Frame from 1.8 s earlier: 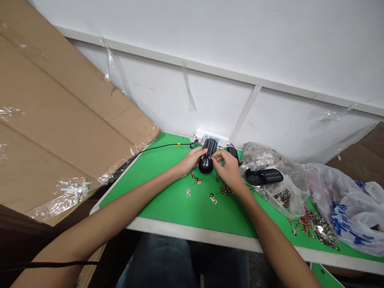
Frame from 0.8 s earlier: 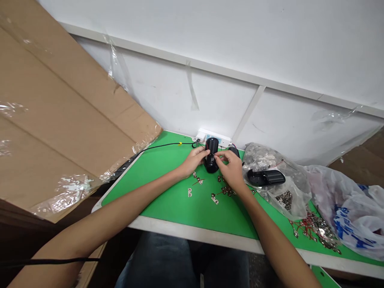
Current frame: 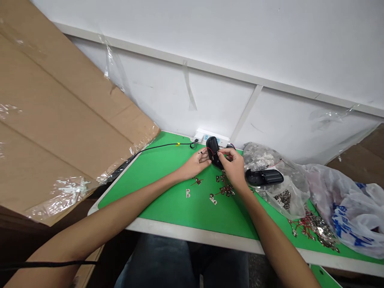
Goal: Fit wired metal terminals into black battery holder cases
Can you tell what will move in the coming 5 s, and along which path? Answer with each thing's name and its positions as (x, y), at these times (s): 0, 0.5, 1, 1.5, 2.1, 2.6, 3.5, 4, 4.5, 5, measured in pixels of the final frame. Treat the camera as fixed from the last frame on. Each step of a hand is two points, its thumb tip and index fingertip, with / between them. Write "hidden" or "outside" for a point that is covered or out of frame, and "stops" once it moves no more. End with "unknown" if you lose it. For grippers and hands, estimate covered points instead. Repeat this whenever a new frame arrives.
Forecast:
black battery holder case: (214, 152) (212, 153) (211, 155) (212, 157) stops
left hand: (216, 163)/(217, 150) (217, 165)/(213, 148) (218, 164)/(209, 149) (215, 165)/(211, 150) (215, 167)/(210, 151) (214, 166)/(209, 151) (213, 167)/(209, 151) (213, 168)/(210, 151) stops
right hand: (219, 153)/(219, 152) (218, 154)/(218, 152) (217, 154)/(217, 152) (218, 154)/(216, 155) (219, 154)/(217, 155) (217, 155)/(216, 155) (217, 154)/(215, 156) (216, 154)/(214, 157) stops

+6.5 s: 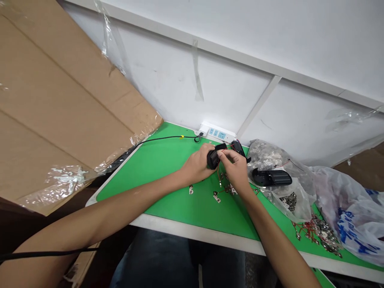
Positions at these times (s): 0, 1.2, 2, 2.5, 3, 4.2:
black battery holder case: (215, 156) (214, 155) (210, 146) (216, 155) (214, 158) (216, 163)
metal terminal with red wire: hidden (220, 154) (219, 150) (223, 145) hidden (216, 170)
left hand: (218, 165)/(215, 150) (219, 164)/(217, 149) (220, 157)/(218, 148) (222, 157)/(220, 153) (214, 161)/(216, 146) (216, 170)/(215, 150)
right hand: (219, 153)/(217, 155) (222, 150)/(220, 151) (219, 152)/(218, 150) (231, 147)/(227, 146) (219, 162)/(217, 145) (215, 170)/(218, 154)

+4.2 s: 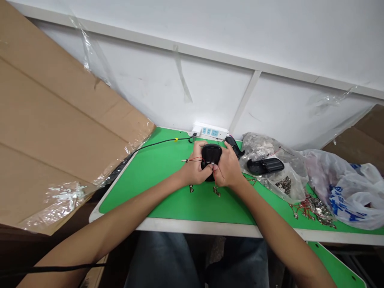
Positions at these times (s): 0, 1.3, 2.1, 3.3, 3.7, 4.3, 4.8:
black battery holder case: (211, 160) (211, 160) (211, 160) (208, 149) (217, 147) (216, 150) (216, 152)
left hand: (212, 167)/(208, 148) (211, 170)/(211, 153) (212, 168)/(210, 153) (209, 148)/(207, 141) (219, 159)/(217, 137) (215, 160)/(219, 141) (214, 160)/(218, 142)
right hand: (211, 167)/(211, 151) (210, 169)/(212, 148) (210, 167)/(211, 150) (212, 152)/(214, 154) (223, 147)/(221, 151) (218, 146)/(219, 149) (215, 146)/(219, 151)

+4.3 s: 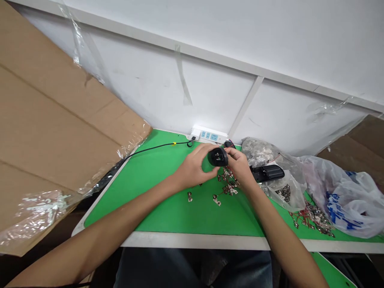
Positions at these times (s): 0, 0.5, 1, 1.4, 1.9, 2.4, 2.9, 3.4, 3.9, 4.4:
black battery holder case: (218, 157) (218, 158) (218, 161) (218, 160) (216, 159) (215, 159) (213, 159) (215, 160) (214, 159) (195, 141)
left hand: (217, 167)/(222, 148) (216, 167)/(221, 149) (216, 168)/(223, 150) (216, 170)/(221, 150) (215, 169)/(219, 149) (216, 169)/(219, 149) (217, 169)/(215, 153) (221, 171)/(218, 159) (221, 169)/(216, 158) (202, 136)/(192, 145)
right hand: (220, 152)/(221, 155) (218, 153)/(220, 158) (218, 156)/(220, 158) (220, 154)/(221, 160) (219, 152)/(219, 159) (218, 152)/(220, 150) (223, 148)/(217, 151) (228, 148)/(218, 151) (230, 146)/(218, 151) (222, 164)/(219, 160)

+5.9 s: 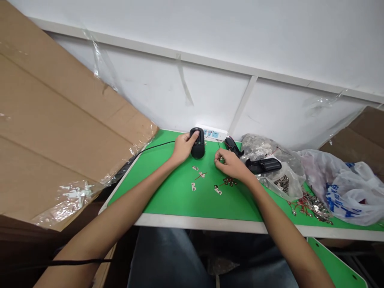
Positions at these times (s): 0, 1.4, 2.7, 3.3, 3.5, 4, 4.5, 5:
black battery holder case: (197, 143) (198, 148) (211, 167) (208, 167) (208, 168) (209, 168) (209, 169) (211, 177)
small metal terminal: (219, 158) (215, 156) (212, 148) (213, 148) (214, 149) (214, 150) (216, 152) hidden
left hand: (200, 131)/(197, 142) (200, 134)/(199, 129) (213, 145)/(217, 149) (213, 146)/(217, 150) (214, 146)/(217, 150) (216, 147)/(219, 150) (216, 149)/(216, 146) (218, 155)/(218, 151)
right hand: (217, 160)/(217, 160) (214, 158)/(213, 158) (215, 150)/(212, 150) (217, 150)/(214, 147) (219, 150)/(215, 149) (217, 151)/(216, 153) (219, 153)/(217, 157) (218, 157)/(217, 163)

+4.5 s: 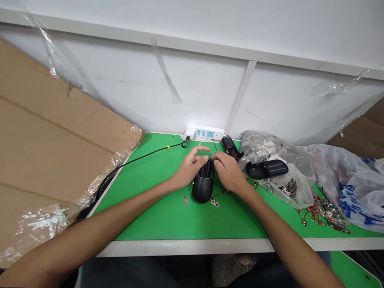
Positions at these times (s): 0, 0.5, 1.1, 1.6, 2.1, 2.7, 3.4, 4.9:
black battery holder case: (203, 182) (205, 191) (205, 192) (206, 194) (205, 196) (202, 195) (202, 194) (213, 148)
left hand: (210, 158)/(210, 152) (212, 165)/(212, 158) (211, 165)/(212, 161) (211, 166)/(214, 163) (212, 168)/(213, 163) (210, 166)/(211, 163) (210, 165)/(211, 163) (196, 150)/(201, 151)
right hand: (214, 161)/(212, 166) (213, 166)/(212, 173) (212, 167)/(209, 173) (212, 171)/(212, 178) (211, 173)/(212, 179) (211, 168)/(214, 177) (211, 168)/(210, 178) (223, 152)/(223, 139)

